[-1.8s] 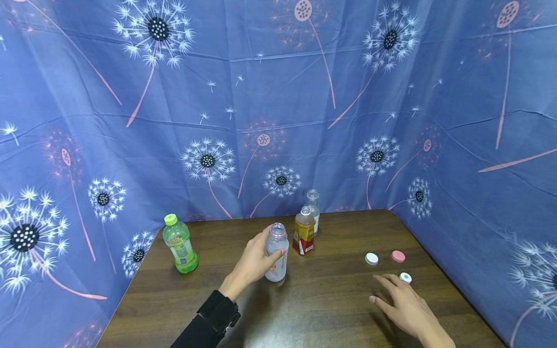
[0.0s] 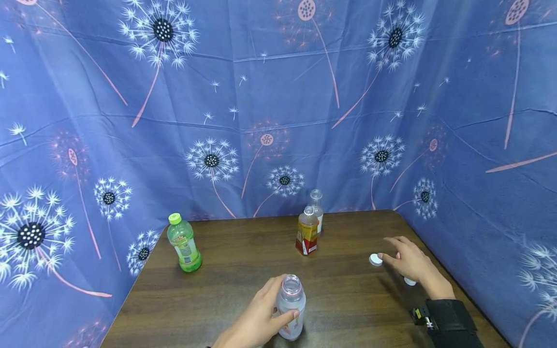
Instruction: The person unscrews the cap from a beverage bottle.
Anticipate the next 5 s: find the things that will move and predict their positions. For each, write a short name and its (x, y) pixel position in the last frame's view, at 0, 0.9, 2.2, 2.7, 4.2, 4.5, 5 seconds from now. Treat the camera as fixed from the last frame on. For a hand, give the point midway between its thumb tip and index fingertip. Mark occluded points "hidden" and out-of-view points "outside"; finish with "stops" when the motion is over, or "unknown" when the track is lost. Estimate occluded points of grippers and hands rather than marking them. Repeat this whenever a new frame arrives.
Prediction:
pink bottle cap: hidden hidden hidden hidden (396, 234) (390, 231) (366, 235)

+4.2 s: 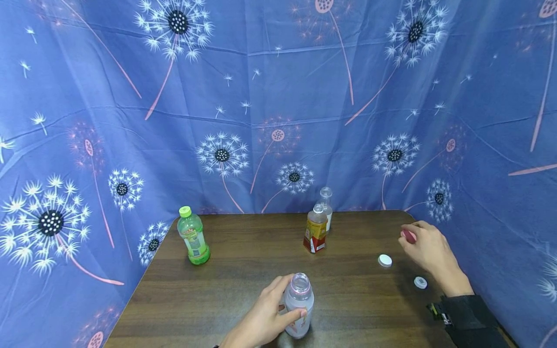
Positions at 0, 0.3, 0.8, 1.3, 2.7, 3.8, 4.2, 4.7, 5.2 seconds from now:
pink bottle cap: (409, 236) (403, 233) (379, 237) (350, 242) (300, 285) stops
right hand: (408, 235) (400, 233) (376, 236) (346, 244) (297, 292) (295, 299) (305, 303) (300, 301) (295, 296)

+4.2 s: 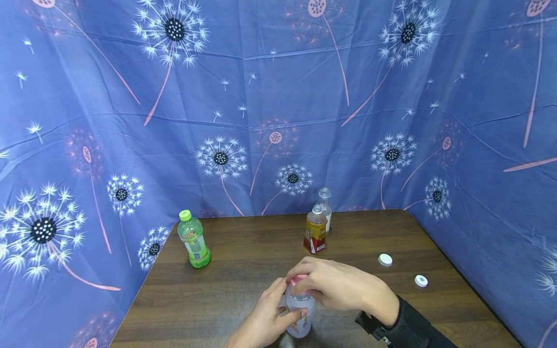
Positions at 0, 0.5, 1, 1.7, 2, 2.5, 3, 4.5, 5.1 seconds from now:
frosted clear plastic bottle: (299, 309) (299, 309) (299, 310) (299, 310) (299, 310) (300, 310) (301, 309) (303, 309) (288, 292)
pink bottle cap: (298, 281) (299, 284) (300, 285) (298, 285) (300, 286) (301, 285) (302, 284) (302, 281) (287, 266)
left hand: (307, 298) (308, 299) (307, 300) (308, 299) (308, 299) (308, 300) (309, 300) (308, 295) (292, 281)
right hand: (303, 301) (299, 299) (294, 295) (293, 293) (291, 295) (302, 298) (301, 298) (294, 288) (316, 274)

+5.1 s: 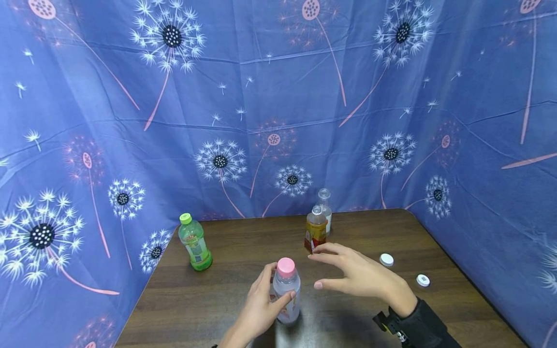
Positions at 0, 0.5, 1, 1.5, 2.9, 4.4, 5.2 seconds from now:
frosted clear plastic bottle: (286, 293) (266, 273) (252, 257) (240, 249) (231, 235) (226, 236) (226, 236)
pink bottle cap: (285, 267) (263, 249) (250, 234) (237, 226) (228, 213) (222, 213) (222, 213)
left hand: (291, 282) (267, 262) (251, 247) (238, 238) (227, 224) (239, 225) (293, 224)
right hand: (314, 275) (335, 272) (359, 272) (376, 279) (387, 298) (384, 296) (382, 302)

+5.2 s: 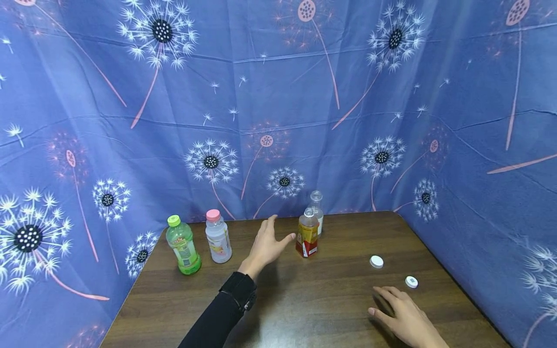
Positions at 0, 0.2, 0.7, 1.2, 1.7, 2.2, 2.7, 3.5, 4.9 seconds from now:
tea bottle with red and yellow label: (307, 234) (307, 234) (307, 234) (308, 233) (308, 233) (301, 236) (289, 245) (287, 270) (286, 312)
left hand: (286, 226) (293, 227) (301, 225) (307, 226) (309, 228) (301, 227) (291, 235) (288, 262) (290, 303)
right hand: (374, 304) (374, 303) (374, 303) (373, 304) (374, 305) (372, 300) (369, 291) (365, 271) (381, 266)

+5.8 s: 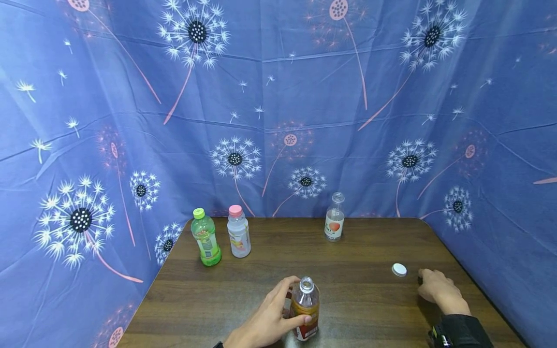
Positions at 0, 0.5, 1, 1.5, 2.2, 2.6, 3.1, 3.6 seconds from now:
white bottle cap with printed mark: hidden hidden hidden (415, 270) (381, 256) (356, 260) (331, 269) (312, 278)

